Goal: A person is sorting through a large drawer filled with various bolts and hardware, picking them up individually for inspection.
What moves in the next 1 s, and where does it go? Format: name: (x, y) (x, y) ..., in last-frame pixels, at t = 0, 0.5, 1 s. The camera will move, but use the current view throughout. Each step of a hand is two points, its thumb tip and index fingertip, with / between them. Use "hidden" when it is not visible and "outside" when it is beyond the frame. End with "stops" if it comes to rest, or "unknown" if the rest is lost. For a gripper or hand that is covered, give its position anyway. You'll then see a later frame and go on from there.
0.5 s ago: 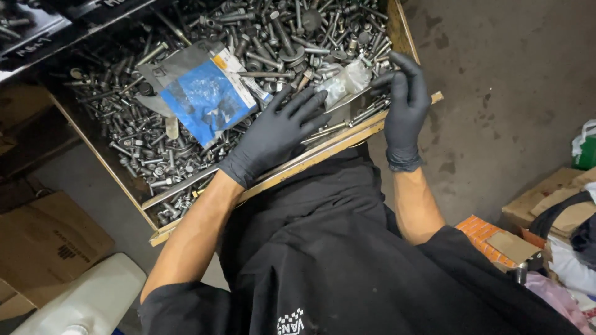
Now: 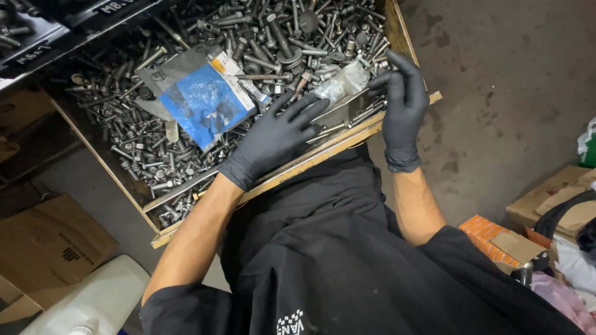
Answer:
long steel bolt: (366, 112) (378, 104) (402, 93)
left hand: (292, 139)/(316, 128) (336, 131)/(344, 118) (372, 98)/(392, 84)
right hand: (396, 75)/(390, 56) (458, 83)/(444, 52) (485, 78)/(460, 46)

